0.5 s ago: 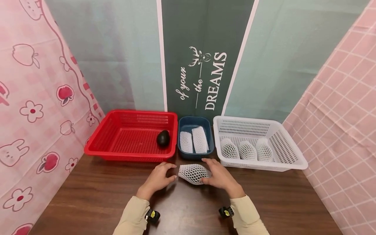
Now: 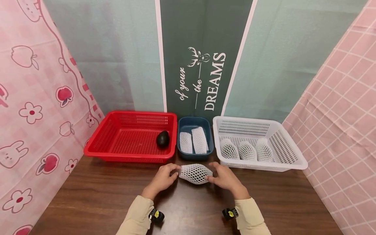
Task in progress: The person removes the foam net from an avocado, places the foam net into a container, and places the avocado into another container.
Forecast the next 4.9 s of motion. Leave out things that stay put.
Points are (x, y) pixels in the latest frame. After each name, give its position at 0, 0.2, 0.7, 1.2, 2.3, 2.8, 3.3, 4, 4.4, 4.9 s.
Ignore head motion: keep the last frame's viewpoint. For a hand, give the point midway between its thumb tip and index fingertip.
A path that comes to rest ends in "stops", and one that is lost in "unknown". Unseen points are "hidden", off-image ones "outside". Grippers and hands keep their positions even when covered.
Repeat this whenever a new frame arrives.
dark green avocado: (196, 174) (196, 174) (196, 174) (195, 174) (193, 173) (190, 173) stops
left hand: (182, 174) (185, 175) (188, 176) (190, 178) (189, 174) (188, 175) (188, 176) (189, 177) stops
right hand: (211, 173) (212, 175) (212, 175) (213, 175) (217, 175) (219, 175) (220, 176) (211, 175) (208, 177) (208, 177)

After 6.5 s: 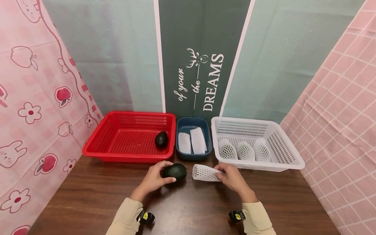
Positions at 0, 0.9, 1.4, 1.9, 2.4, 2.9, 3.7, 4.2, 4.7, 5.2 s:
dark green avocado: (175, 172) (163, 171) (159, 172) (154, 173) (152, 175) (152, 175) (152, 166) (152, 159) (152, 152) (153, 146)
white foam net: (206, 173) (199, 152) (196, 143) (193, 138) (188, 139) stops
left hand: (177, 174) (165, 174) (161, 173) (156, 176) (153, 177) (154, 176) (154, 168) (153, 160) (153, 153) (154, 146)
right hand: (220, 175) (209, 155) (205, 144) (201, 139) (201, 138) (201, 141) (195, 149) (188, 150) (180, 151) (175, 150)

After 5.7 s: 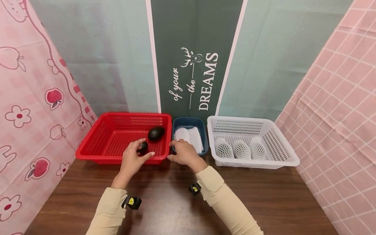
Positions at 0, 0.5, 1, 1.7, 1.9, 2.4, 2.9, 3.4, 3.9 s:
dark green avocado: (142, 148) (143, 140) stops
left hand: (152, 148) (163, 152) (170, 156) (180, 159) (182, 160) (187, 162) (193, 167) (199, 170) (199, 173)
right hand: (172, 152) (181, 154) (188, 155) (199, 153) (202, 152) (209, 151) (221, 147) (227, 147) (227, 145)

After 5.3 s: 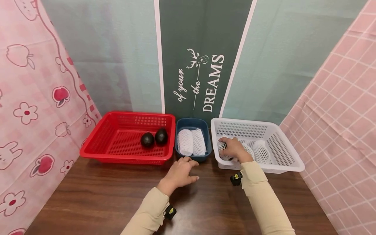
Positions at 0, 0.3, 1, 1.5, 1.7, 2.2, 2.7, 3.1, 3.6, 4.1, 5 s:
dark green avocado: (224, 146) (224, 144) (226, 142) (221, 143) (219, 145) (211, 149) (200, 157) (195, 164) (191, 170) (193, 171) (195, 170)
white foam net: (223, 146) (223, 142) (224, 140) (219, 142) (216, 143) (208, 147) (198, 157) (193, 163) (189, 170) (191, 170) (194, 170)
left hand: (202, 173) (201, 168) (195, 171) (187, 174) (184, 175) (175, 178) (166, 181) (159, 184) (154, 185) (156, 184) (160, 179)
right hand: (225, 148) (224, 145) (225, 143) (224, 142) (222, 144) (213, 149) (203, 159) (198, 165) (194, 172) (196, 172) (202, 169)

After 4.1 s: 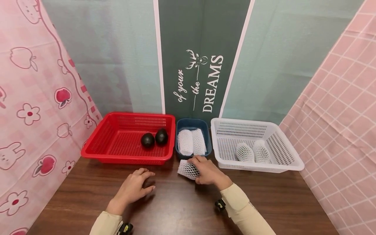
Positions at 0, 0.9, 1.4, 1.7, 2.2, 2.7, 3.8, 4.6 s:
left hand: (156, 183) (160, 178) (170, 175) (175, 172) (181, 167) (184, 170) (189, 176) (191, 176)
right hand: (196, 171) (202, 168) (211, 168) (213, 169) (212, 173) stops

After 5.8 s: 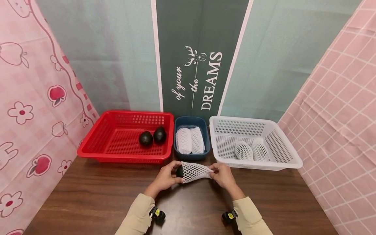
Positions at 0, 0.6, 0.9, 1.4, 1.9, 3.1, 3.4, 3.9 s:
dark green avocado: (187, 172) (188, 174) (188, 174) (187, 175) (181, 175) (173, 175) (168, 176) (162, 176)
white foam net: (196, 172) (196, 174) (195, 174) (194, 175) (199, 174) (202, 175) (201, 171) (200, 151)
left hand: (186, 175) (190, 175) (189, 175) (189, 176) (183, 175) (174, 176) (169, 177) (162, 177)
right hand: (214, 174) (204, 173) (203, 174) (204, 174) (209, 174) (212, 173) (212, 169) (213, 152)

